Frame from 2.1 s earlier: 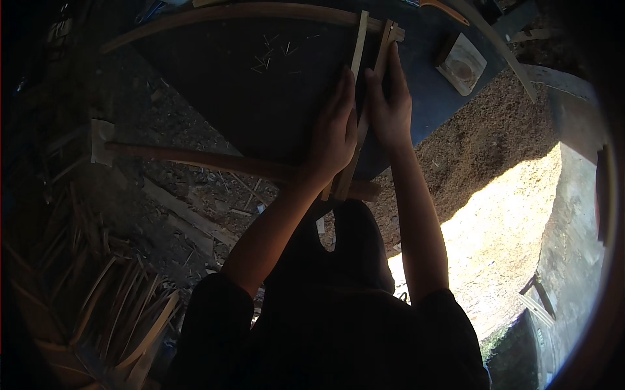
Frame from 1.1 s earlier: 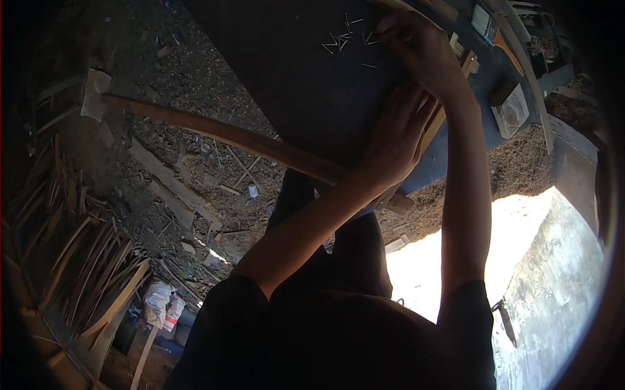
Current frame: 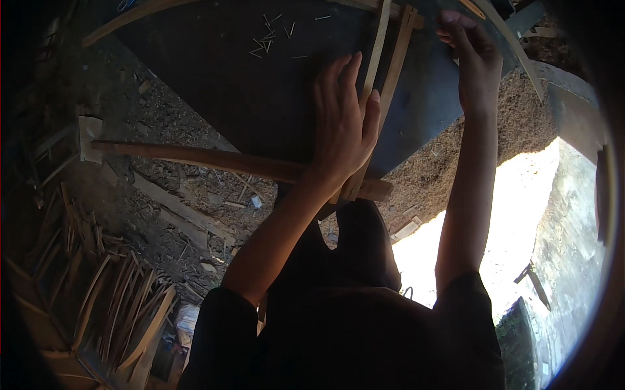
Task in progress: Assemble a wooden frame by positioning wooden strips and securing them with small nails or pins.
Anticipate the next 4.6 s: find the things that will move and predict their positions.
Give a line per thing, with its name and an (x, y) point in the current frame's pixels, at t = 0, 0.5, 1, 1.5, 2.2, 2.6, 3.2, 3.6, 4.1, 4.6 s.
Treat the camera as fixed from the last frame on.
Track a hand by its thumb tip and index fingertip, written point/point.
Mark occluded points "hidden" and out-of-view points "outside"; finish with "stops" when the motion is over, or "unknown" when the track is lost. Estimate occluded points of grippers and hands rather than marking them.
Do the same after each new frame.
wooden block: (459, 58) (459, 58) (459, 58) (459, 58) (459, 58) (459, 58) (459, 58) (459, 58) (477, 51) (471, 27)
small metal nail: (403, 17) (425, 48) (422, 36) hidden hidden hidden hidden outside stops
left hand: (378, 94)/(362, 56) (417, 64)/(421, 51) (419, 54)/(424, 43) (398, 4)/outside (396, 5)/outside (393, 7)/(383, 0) (390, 6)/(383, 0) (394, 5)/(386, 2) stops
right hand: (454, 21)/(446, 15) (442, 39)/(435, 32) (433, 26)/(430, 18) (411, 4)/outside (409, 5)/outside (405, 7)/outside (407, 12)/(401, 0) (413, 19)/outside (461, 52)/(493, 72) (449, 37)/(496, 24)

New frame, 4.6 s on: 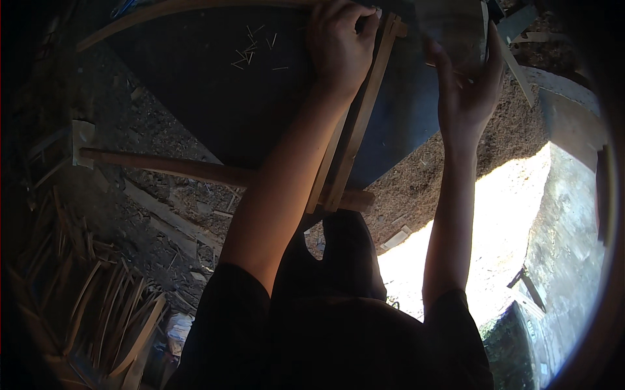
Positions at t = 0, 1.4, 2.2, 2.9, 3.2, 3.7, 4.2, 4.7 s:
wooden block: (455, 34) (481, 68) (462, 74) (449, 75) (451, 66) (445, 25) (434, 13) (428, 24)
left hand: (380, 13)/(372, 12) (382, 17)/(373, 15) (375, 47)/(343, 26) (371, 54)/(354, 44) (371, 55)/(355, 45) (368, 52)/(355, 55) stops
right hand: (433, 46)/(482, 31) (497, 79)/(464, 43) (481, 94)/(464, 69) (473, 96)/(452, 71) (475, 89)/(459, 63) (439, 50)/(473, 22) (424, 39)/(455, 5) (442, 48)/(466, 9)

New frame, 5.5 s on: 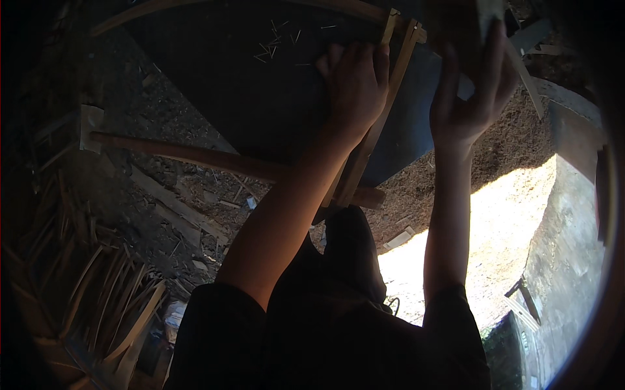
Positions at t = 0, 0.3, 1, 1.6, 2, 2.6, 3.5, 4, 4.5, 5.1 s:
thin pale wooden strip: (363, 112) (361, 112) (356, 110) (363, 110) (361, 109) (363, 109) (365, 105) (369, 108) (334, 125) (320, 149)
wooden block: (464, 31) (513, 39) (433, 15) (503, 40) (471, 57) (477, 48) stops
small metal nail: (394, 14) (394, 14) (394, 14) (394, 14) (394, 14) (392, 17) hidden hidden (398, 19) (408, 50)
left hand: (389, 52)/(379, 58) (388, 52)/(378, 58) (383, 52)/(374, 55) (388, 52)/(380, 56) (387, 53)/(379, 57) (389, 53)/(380, 62) (391, 57)/(382, 64) (390, 56)/(379, 65) (385, 55)/(373, 92) (376, 105)/(360, 111)
right hand: (441, 47)/(475, 17) (482, 48)/(544, 50) (436, 29)/outside (450, 27)/(509, 24) (468, 63)/(496, 58) (419, 31)/(412, 9) (413, 32)/(390, 14) (402, 28)/(389, 10) (410, 27)/(403, 15) (409, 53)/(412, 33)

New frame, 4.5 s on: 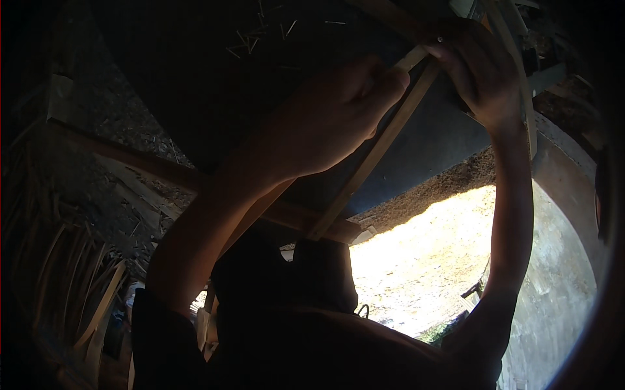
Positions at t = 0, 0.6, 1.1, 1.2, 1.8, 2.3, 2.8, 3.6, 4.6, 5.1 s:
thin pale wooden strip: (317, 151) (298, 188) (284, 173) (287, 166) (313, 120) (311, 126) (316, 125) (338, 123) (362, 137) (361, 139)
wooden block: (500, 88) (500, 88) (500, 88) (500, 88) (500, 88) (500, 88) (500, 88) (500, 88) (484, 82) (480, 78)
small metal nail: (438, 40) (451, 92) hidden hidden hidden hidden hidden hidden hidden hidden
left hand: (405, 79)/(375, 118) (381, 148)/(355, 144) (380, 127)/(355, 120) (386, 120)/(354, 126) (410, 65)/(362, 90) (398, 63)/(362, 74) (396, 65)/(363, 73) (403, 67)/(375, 75) (440, 41)/(427, 34) (445, 39)/(424, 27)
right hand: (439, 47)/(435, 31) (436, 85)/(448, 62) (428, 78)/(437, 60) (426, 76)/(432, 59) (444, 33)/(439, 25) (424, 38)/(434, 32) (424, 35)/(432, 30) (437, 35)/(440, 23) (476, 84)/(507, 93) (469, 90)/(514, 74)

